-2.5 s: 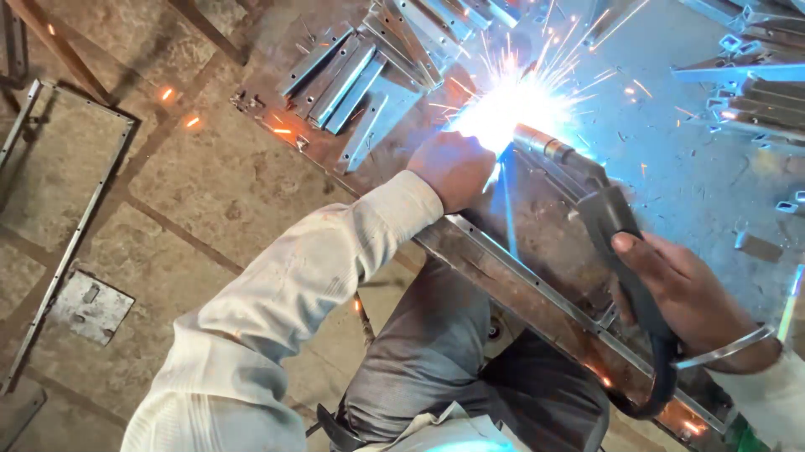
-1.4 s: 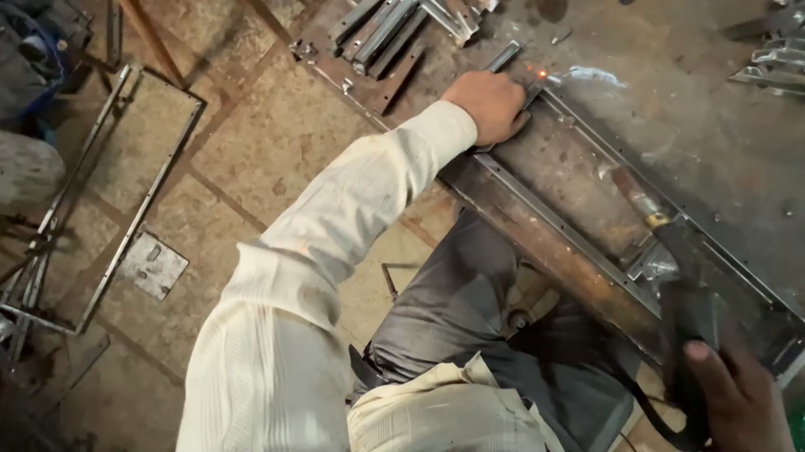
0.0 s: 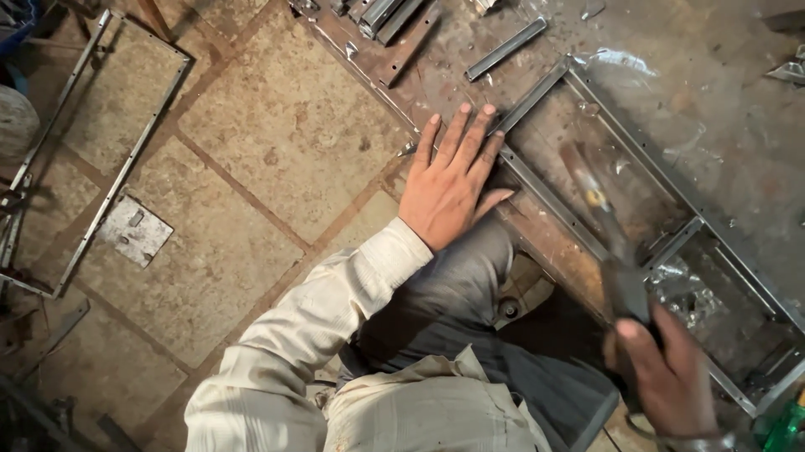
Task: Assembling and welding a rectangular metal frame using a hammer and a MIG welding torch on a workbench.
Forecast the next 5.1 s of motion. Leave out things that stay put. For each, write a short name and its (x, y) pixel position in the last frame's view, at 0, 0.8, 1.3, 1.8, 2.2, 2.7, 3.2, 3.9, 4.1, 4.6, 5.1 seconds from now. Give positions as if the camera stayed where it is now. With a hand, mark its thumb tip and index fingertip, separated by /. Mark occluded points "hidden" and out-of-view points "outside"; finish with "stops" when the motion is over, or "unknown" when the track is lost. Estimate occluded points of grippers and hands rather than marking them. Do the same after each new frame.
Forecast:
MIG welding torch: (623, 276) (570, 231) (575, 231) (591, 229) (590, 237) (594, 271) (552, 247) (554, 261) (549, 258) (551, 254) (547, 261)
left hand: (509, 194)/(497, 129) (510, 194)/(501, 123) (506, 189)/(505, 123) (532, 256)/(532, 219) (393, 105)/(382, 108) (495, 263)/(494, 226) (496, 239)/(502, 220) (496, 233)/(509, 218) (496, 231)/(509, 222) (501, 243)/(512, 235) (498, 244)/(507, 236)
right hand: (626, 320)/(619, 315) (569, 265)/(565, 254) (576, 264)/(568, 252) (592, 266)/(586, 278) (596, 279)/(592, 282) (604, 316)/(597, 304) (558, 285)/(556, 284) (558, 290)/(563, 284) (552, 289)/(554, 283) (555, 293)/(556, 289) (547, 296)/(544, 298)

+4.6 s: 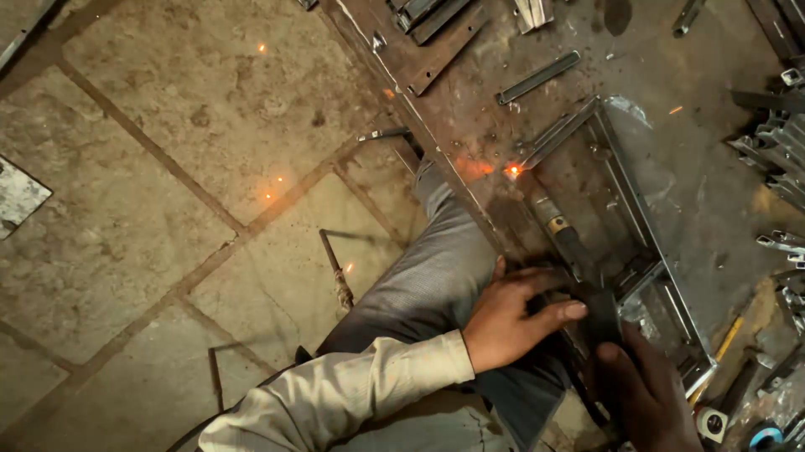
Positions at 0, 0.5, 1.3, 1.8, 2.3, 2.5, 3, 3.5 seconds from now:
MIG welding torch: (595, 299) (593, 308) (598, 318) (586, 320) (588, 324) (590, 330) (593, 325) outside
left hand: (579, 313)/(568, 287) (582, 319)/(574, 296) (585, 327)/(576, 304) (576, 326)/(572, 308) (578, 334)/(570, 309) (580, 339)/(577, 319) (572, 340)/(566, 318) (575, 325)/(569, 312)
right hand: (608, 346)/(594, 331) (604, 352)/(584, 341) (606, 359)/(590, 346) (596, 359)/(586, 337) (595, 368)/(585, 351) (596, 373)/(575, 356) (603, 370)/(583, 352) outside

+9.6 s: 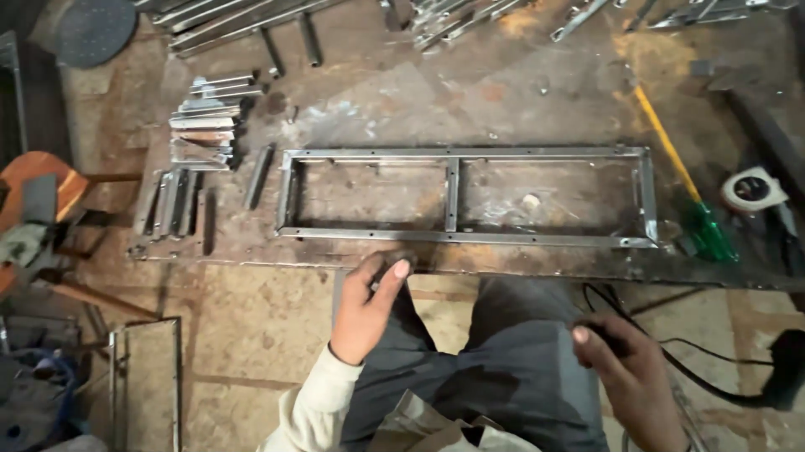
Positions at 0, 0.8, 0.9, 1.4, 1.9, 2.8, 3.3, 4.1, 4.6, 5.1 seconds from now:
MIG welding torch: (787, 364) (787, 364) (787, 364) (787, 364) outside outside (739, 403) (768, 436) (791, 423) (790, 396)
left hand: (404, 266)/(400, 265) (408, 262)/(391, 230) (417, 261)/(397, 229) (419, 258)/(392, 241) (610, 308)/(615, 259) (666, 318)/(681, 269) (636, 295)/(646, 251) (665, 317)/(697, 270) (639, 286)/(640, 251) (620, 265)/(612, 247)
right hand: (581, 332)/(573, 334) (482, 260)/(481, 232) (497, 261)/(499, 240) (502, 288)/(519, 255) (798, 416)/outside outside (713, 432)/(703, 423) outside/(726, 446) outside (789, 419)/outside

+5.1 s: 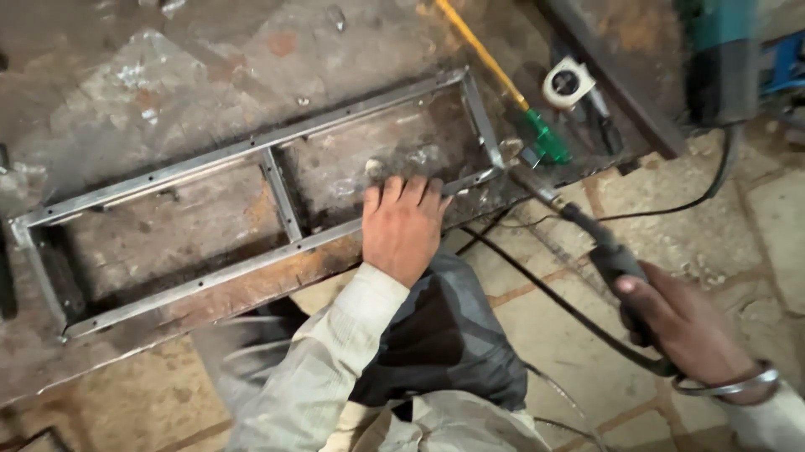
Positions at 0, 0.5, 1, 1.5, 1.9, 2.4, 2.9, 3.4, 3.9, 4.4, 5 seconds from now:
MIG welding torch: (613, 260) (587, 269) (590, 248) (598, 250) (600, 246) (600, 247) (601, 246) (603, 244) (613, 244) stops
left hand: (447, 202)/(434, 185) (458, 212)/(455, 176) (549, 306)/(546, 287) (589, 318)/(572, 245) (591, 316)/(576, 242) (591, 314)/(575, 238) (590, 314)/(573, 241) (592, 318)/(576, 234) stops
right hand: (617, 278)/(627, 304) (576, 283)/(565, 285) (609, 274)/(599, 271) (606, 270)/(599, 277) (609, 268)/(605, 270) (609, 269)/(608, 275) (608, 268)/(598, 269) (606, 259)/(610, 279) (620, 262)/(625, 274) (623, 266)/(622, 278) (624, 270)/(626, 265)

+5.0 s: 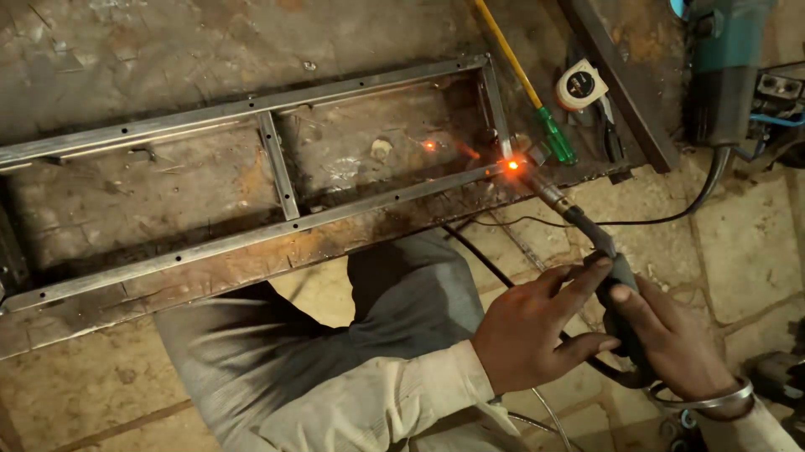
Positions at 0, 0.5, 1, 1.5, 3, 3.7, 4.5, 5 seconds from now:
MIG welding torch: (615, 267) (618, 268) (637, 266) (635, 264) (635, 259) (640, 176) (622, 123) (611, 104)
left hand: (612, 352)/(600, 262) (613, 347)/(600, 261) (622, 361)/(611, 263) (624, 357)/(611, 256) (618, 350)/(606, 254) (482, 310)/(464, 250) (288, 232)/(261, 211) (284, 228)/(254, 212)
right hand: (624, 299)/(620, 292) (620, 287)/(611, 296) (642, 288)/(639, 305) (639, 284)/(639, 300) (643, 286)/(635, 300) (636, 197)/(648, 241) (648, 169)/(637, 145) (610, 133)/(634, 148)

